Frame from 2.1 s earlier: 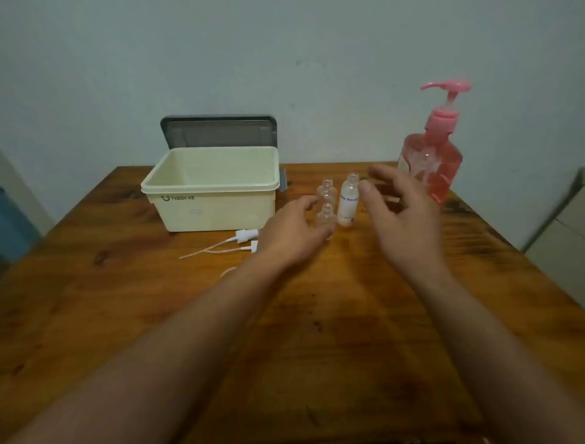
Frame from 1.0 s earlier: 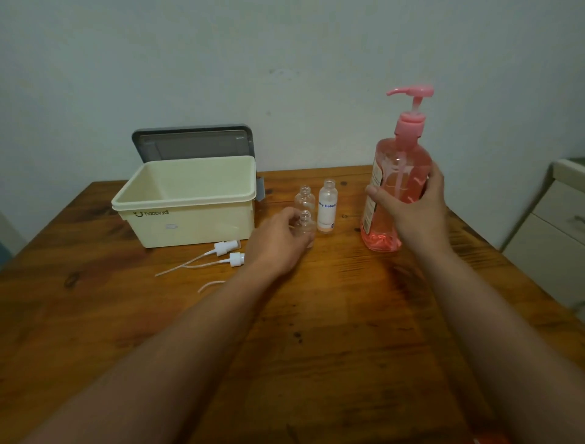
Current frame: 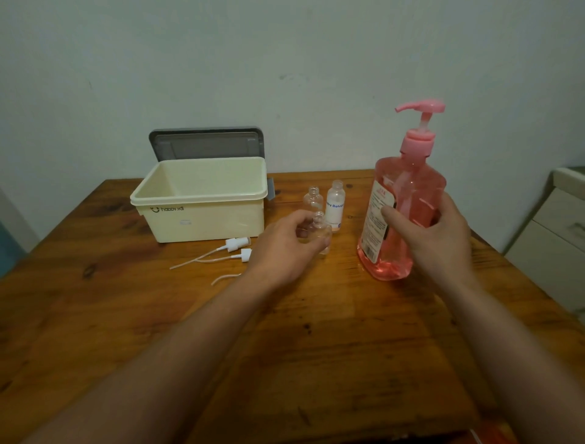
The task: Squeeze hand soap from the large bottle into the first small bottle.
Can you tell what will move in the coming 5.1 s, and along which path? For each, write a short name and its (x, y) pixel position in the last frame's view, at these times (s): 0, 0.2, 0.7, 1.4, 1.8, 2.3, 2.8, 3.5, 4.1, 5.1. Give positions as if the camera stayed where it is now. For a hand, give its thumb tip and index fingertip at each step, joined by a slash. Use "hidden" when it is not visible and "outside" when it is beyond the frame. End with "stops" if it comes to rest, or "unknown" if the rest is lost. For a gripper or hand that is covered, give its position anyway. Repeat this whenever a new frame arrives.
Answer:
small clear bottle: (319, 233) (318, 234) (330, 227) (373, 165) (387, 142) (382, 142) stops
left hand: (330, 236)/(320, 214) (329, 236)/(320, 213) (341, 229)/(333, 206) (382, 174)/(368, 151) (396, 149)/(383, 124) (383, 148)/(375, 122) (385, 155)/(375, 127) (385, 167)/(374, 132) (390, 163)/(375, 129) (391, 164)/(376, 133)
right hand: (384, 207)/(408, 187) (381, 216)/(403, 193) (410, 195)/(420, 170) (427, 87)/(385, 145) (421, 90)/(395, 129) (413, 102)/(393, 143) (414, 100)/(393, 145) (408, 104)/(396, 148) (413, 100)/(398, 147) (412, 101)/(397, 146)

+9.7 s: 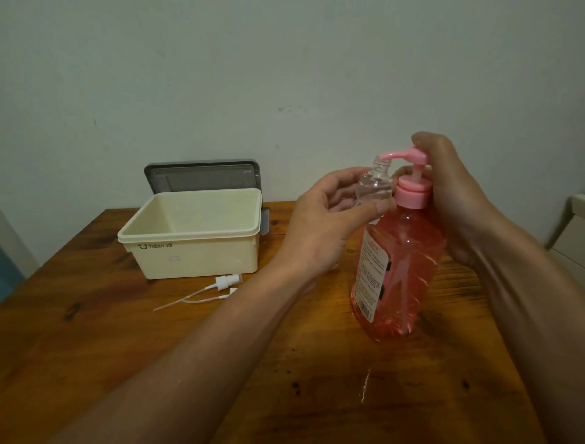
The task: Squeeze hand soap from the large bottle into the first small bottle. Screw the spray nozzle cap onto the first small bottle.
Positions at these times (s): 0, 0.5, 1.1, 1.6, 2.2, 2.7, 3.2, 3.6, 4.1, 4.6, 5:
small clear bottle: (374, 187) (372, 188) (372, 187) (373, 186) (354, 199) (319, 216) (289, 237) (273, 254) (271, 265) (276, 265) (277, 269)
white spray nozzle cap with tube: hidden hidden hidden hidden hidden hidden (249, 319) (249, 319) (249, 319) (242, 319) (240, 297)
left hand: (387, 208)/(369, 174) (388, 206)/(368, 174) (385, 207)/(368, 173) (387, 206)/(369, 173) (370, 214)/(351, 182) (330, 232)/(318, 198) (300, 248)/(288, 216) (278, 265)/(271, 235) (270, 293)/(263, 254) (261, 314)/(267, 290) (254, 294)/(262, 273)
right hand: (406, 137)/(393, 189) (404, 139)/(391, 189) (407, 136)/(390, 189) (414, 128)/(387, 186) (424, 116)/(374, 183) (423, 94)/(426, 81) (300, 196)/(314, 155) (262, 256)/(269, 238) (264, 264)/(267, 250) (269, 261)/(275, 246) (270, 265)/(274, 251)

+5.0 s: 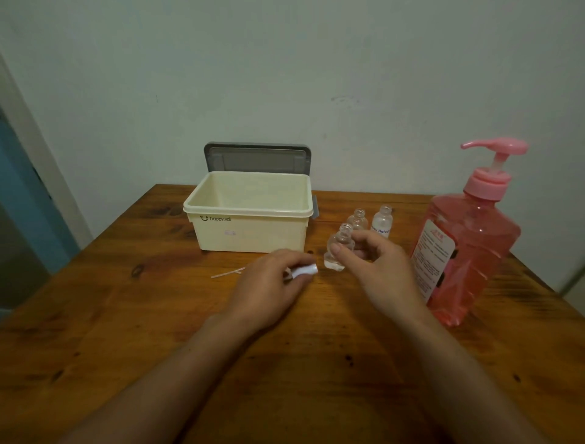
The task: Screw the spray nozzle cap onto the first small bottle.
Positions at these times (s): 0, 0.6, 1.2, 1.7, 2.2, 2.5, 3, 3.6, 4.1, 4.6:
small clear bottle: (339, 248) (324, 263) (318, 266) (320, 264) (317, 267) stops
white spray nozzle cap with tube: (302, 271) (292, 183) (319, 213) (323, 236) (320, 236) stops
left hand: (312, 270)/(319, 252) (289, 177)/(287, 159) (317, 209)/(318, 190) (320, 232)/(324, 213) (324, 241)/(324, 218) (323, 240)/(324, 224) (325, 244)/(322, 227) (322, 246)/(320, 225) stops
right hand: (333, 243)/(336, 232) (318, 262)/(320, 245) (310, 265)/(313, 250) (313, 262)/(316, 249) (310, 267)/(312, 250) stops

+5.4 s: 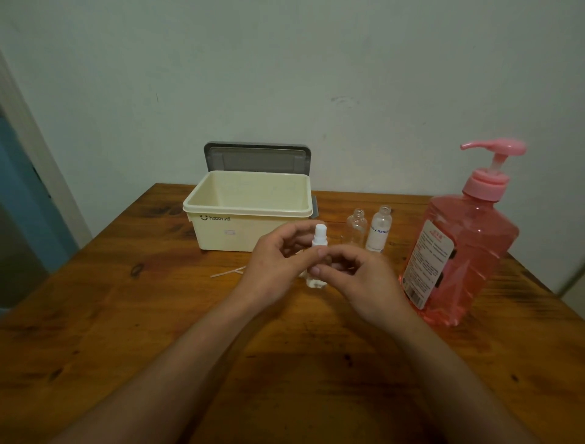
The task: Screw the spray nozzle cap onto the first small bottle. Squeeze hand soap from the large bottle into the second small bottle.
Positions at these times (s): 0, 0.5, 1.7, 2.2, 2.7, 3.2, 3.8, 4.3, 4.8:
small clear bottle: (317, 269) (315, 270) (247, 272) (235, 278) stops
white spray nozzle cap with tube: (320, 238) (320, 239) (246, 245) (232, 252) stops
left hand: (322, 248)/(322, 223) (321, 248)/(322, 225) (254, 250)/(254, 234) (242, 256)/(242, 241) (244, 259)/(241, 237) (253, 227)/(248, 205) (361, 238)/(345, 206) (365, 243)/(343, 211) (366, 239)/(349, 216)
right hand: (313, 270)/(310, 253) (312, 270)/(309, 252) (315, 258)/(312, 241) (311, 258)/(305, 242) (312, 258)/(306, 242) (318, 254)/(312, 241) (383, 203)/(373, 190) (537, 149)/(507, 150) (581, 130)/(550, 129)

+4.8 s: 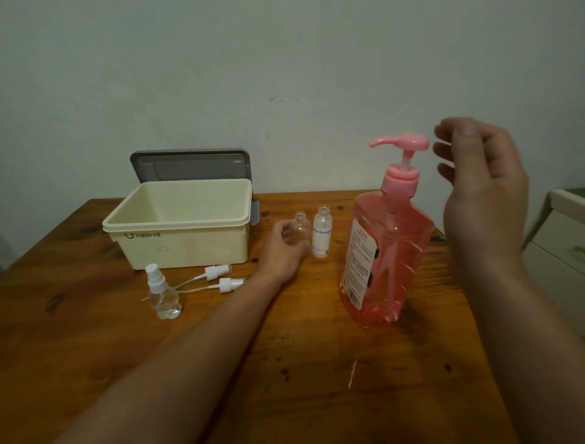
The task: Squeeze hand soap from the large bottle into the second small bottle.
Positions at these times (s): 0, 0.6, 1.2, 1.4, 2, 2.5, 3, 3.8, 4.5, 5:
small clear bottle: (300, 233) (299, 216) (356, 173) (358, 172) (357, 178) (355, 181) (354, 184) (357, 180) (353, 185) (354, 185)
left hand: (309, 241)/(292, 219) (309, 219)/(291, 199) (354, 190)/(343, 160) (355, 190)/(347, 160) (355, 187)/(345, 161) (362, 207)/(349, 167) (361, 208)/(348, 172) (364, 209)/(347, 169) (363, 212)/(347, 176) (364, 214)/(347, 177)
right hand: (469, 122)/(446, 123) (430, 109)/(374, 156) (414, 116)/(369, 177) (409, 120)/(372, 178) (405, 128)/(375, 176) (404, 133)/(376, 180) (400, 134)/(376, 181) (402, 123)/(375, 182) (398, 138)/(376, 187) (399, 138)/(378, 186)

